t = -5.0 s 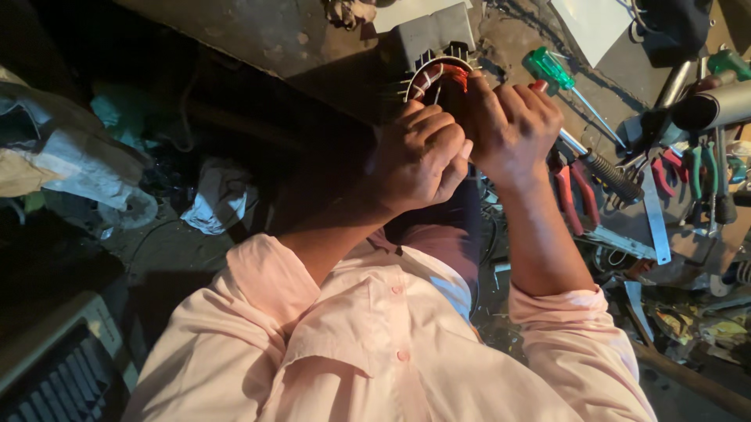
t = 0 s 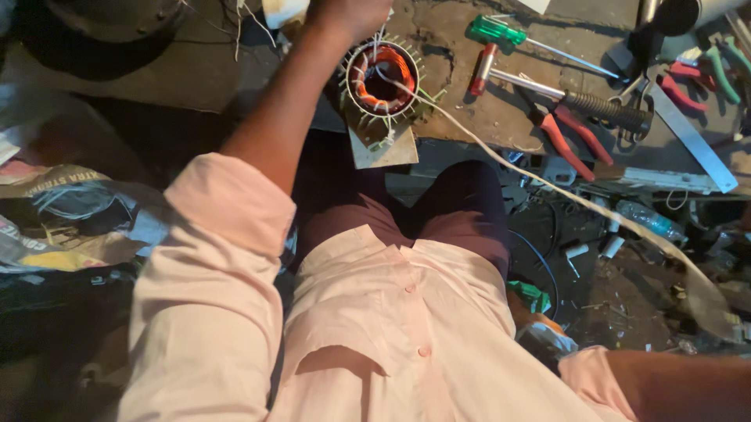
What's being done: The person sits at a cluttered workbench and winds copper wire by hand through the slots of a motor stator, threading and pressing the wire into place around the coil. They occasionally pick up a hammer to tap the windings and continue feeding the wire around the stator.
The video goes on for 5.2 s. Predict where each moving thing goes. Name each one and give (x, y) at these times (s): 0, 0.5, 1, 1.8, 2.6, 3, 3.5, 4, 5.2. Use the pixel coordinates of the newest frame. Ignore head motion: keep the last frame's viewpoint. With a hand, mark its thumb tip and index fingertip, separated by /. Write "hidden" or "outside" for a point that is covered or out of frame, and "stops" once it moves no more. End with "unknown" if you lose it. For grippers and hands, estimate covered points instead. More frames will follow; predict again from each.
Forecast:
white binding cord: (516, 170) (418, 101) (397, 77) (409, 83) (409, 88) (411, 86) (412, 94) (412, 89) (420, 130)
right hand: (663, 410)/(633, 357) (420, 52)/(406, 45) (390, 37)/(398, 42) (385, 32)/(394, 36) (391, 30)/(399, 39) (390, 27)/(399, 31) (396, 43)/(403, 39) (386, 38)/(394, 43) (397, 69)/(405, 42)

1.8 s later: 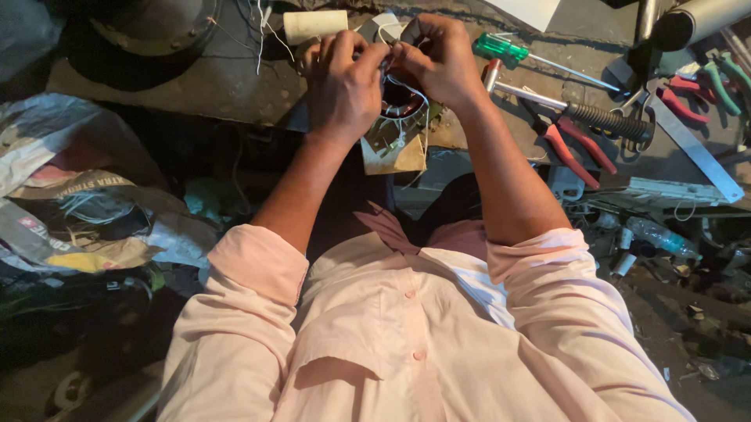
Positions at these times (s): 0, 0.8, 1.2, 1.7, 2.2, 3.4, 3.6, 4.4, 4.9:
white binding cord: (415, 94) (415, 99) (418, 97) (418, 105) (418, 100) (426, 138) (424, 139) (417, 94) (420, 114)
left hand: (376, 66)/(383, 49) (374, 59)/(378, 62) (392, 48)/(389, 49) (371, 70)/(374, 57) (386, 66)/(381, 55) (379, 59)/(378, 52) (378, 60)/(377, 53) (386, 51)/(376, 51) (385, 49)/(373, 49)
right hand: (394, 47)/(402, 51) (399, 46)/(406, 53) (398, 43)/(407, 47) (403, 58)/(410, 54) (394, 54)/(401, 57) (404, 81)/(412, 57) (402, 81)/(407, 54) (426, 68)/(425, 61) (396, 72)/(417, 70)

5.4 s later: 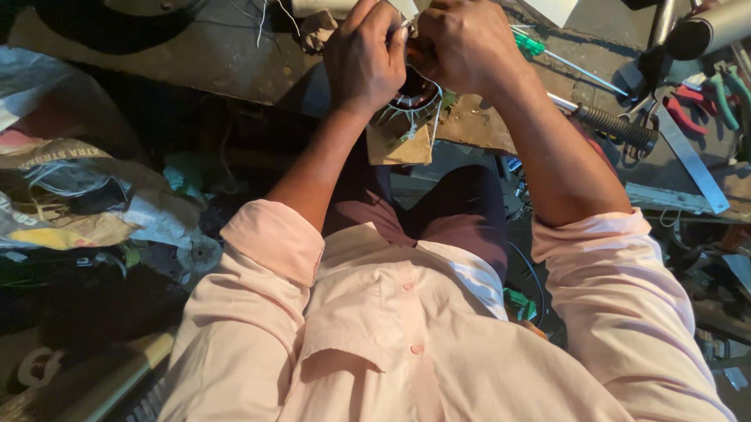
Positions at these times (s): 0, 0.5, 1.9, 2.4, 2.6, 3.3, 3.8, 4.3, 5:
white binding cord: (438, 103) (437, 105) (430, 87) (429, 82) (429, 81) (434, 102) (427, 85) (428, 88) (428, 92)
left hand: (406, 30)/(393, 28) (404, 30)/(391, 29) (389, 34)/(386, 24) (398, 24)/(386, 25) stops
right hand: (417, 54)/(433, 40) (417, 52)/(436, 43) (405, 47)/(418, 32) (428, 50)/(429, 42) (427, 51)/(423, 44) (407, 49)/(427, 33) (414, 51)/(429, 39) (412, 55)/(409, 39) (423, 59)/(404, 42)

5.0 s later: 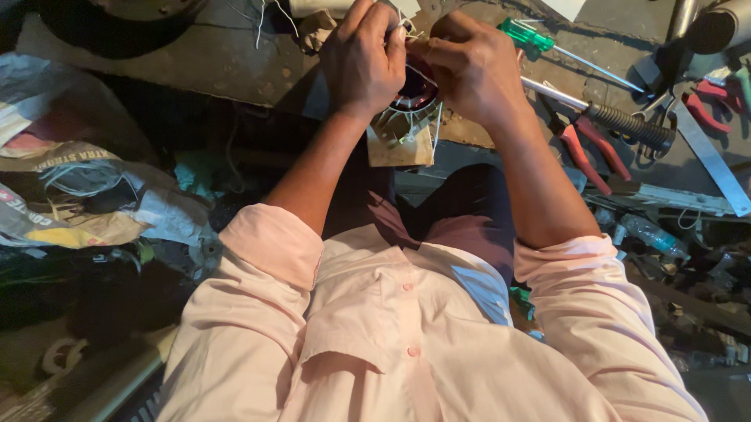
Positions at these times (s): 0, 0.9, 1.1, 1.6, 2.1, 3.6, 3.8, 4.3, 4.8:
white binding cord: (437, 96) (435, 88) (434, 89) (437, 89) (439, 117) (420, 66) (423, 75) (426, 79) (430, 82)
left hand: (404, 28)/(390, 27) (401, 28)/(389, 27) (402, 28)/(389, 28) (403, 28)/(391, 28) (402, 30)/(392, 29) (402, 19)/(391, 18) (404, 17)/(394, 14) (396, 17)/(392, 11) (391, 53)/(398, 44)
right hand: (431, 61)/(410, 45) (443, 58)/(430, 50) (436, 55)/(419, 45) (432, 57)/(434, 51) (426, 70)/(434, 60) (420, 55)/(414, 39) (428, 41)/(422, 28) (408, 30)/(411, 24) (414, 31)/(423, 31)

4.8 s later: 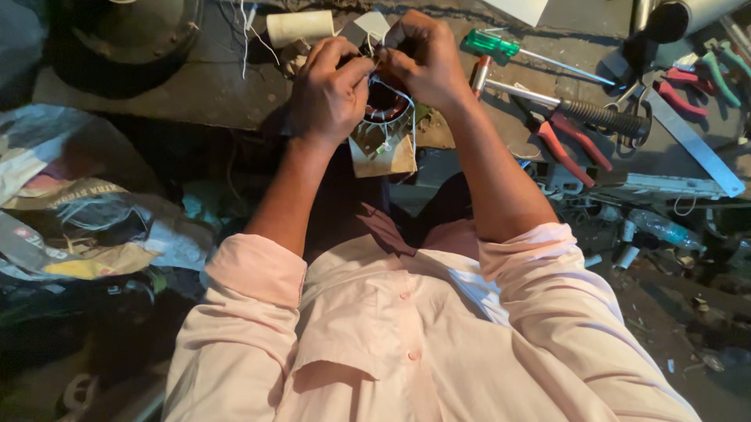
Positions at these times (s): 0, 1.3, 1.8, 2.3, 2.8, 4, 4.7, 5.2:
white binding cord: (402, 96) (407, 89) (415, 114) (411, 119) (385, 76) (386, 132) (373, 94) (372, 120)
red-tipped mallet with black grip: (554, 103) (554, 103) (554, 103) (554, 103) (554, 103) (554, 103) (545, 103) (554, 124)
left hand: (362, 73)/(367, 65) (353, 76)/(371, 59) (362, 58)/(368, 54) (361, 46)/(373, 38) (364, 56)/(370, 38) unknown
right hand: (384, 52)/(392, 51) (368, 37)/(377, 30) (383, 60)/(403, 29) (386, 71)/(383, 60) (391, 81)/(399, 78) (390, 178)/(393, 174) (516, 103)/(524, 85) (529, 113)/(527, 88)

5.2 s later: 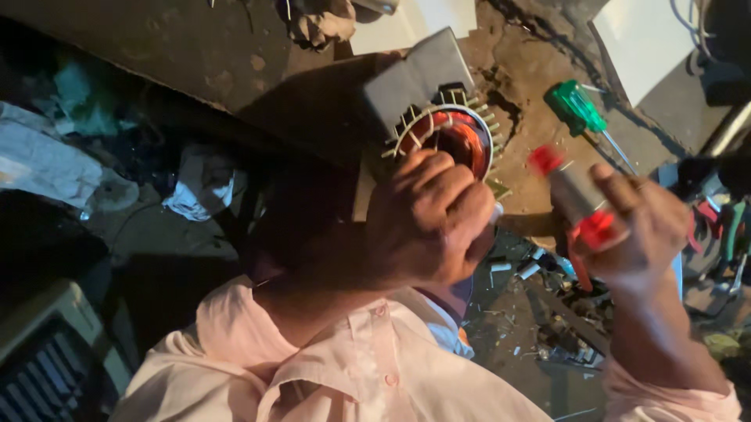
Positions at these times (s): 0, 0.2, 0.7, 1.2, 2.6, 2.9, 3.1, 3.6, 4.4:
white binding cord: (417, 143) (419, 149) (424, 162) (429, 160) (506, 106) (495, 89) (498, 77) (511, 85) (524, 153)
red-tipped mallet with black grip: (598, 211) (557, 205) (582, 164) (585, 166) (573, 143) (593, 128) (580, 147) (589, 156) (601, 149)
left hand: (491, 219)/(468, 211) (495, 223)/(479, 205) (492, 242)/(469, 238) (494, 240)/(475, 234) (565, 12)/(553, 16) outside/(560, 9) outside/(559, 5) outside/(568, 4) (595, 13)/(595, 7)
right hand: (583, 192)/(603, 169) (551, 179)/(560, 156) (568, 153)/(561, 117) (573, 144)/(556, 114) (546, 152)/(534, 138) (580, 136)/(564, 105) (586, 147)/(552, 125) (602, 151)/(578, 128) (598, 146)/(604, 124)

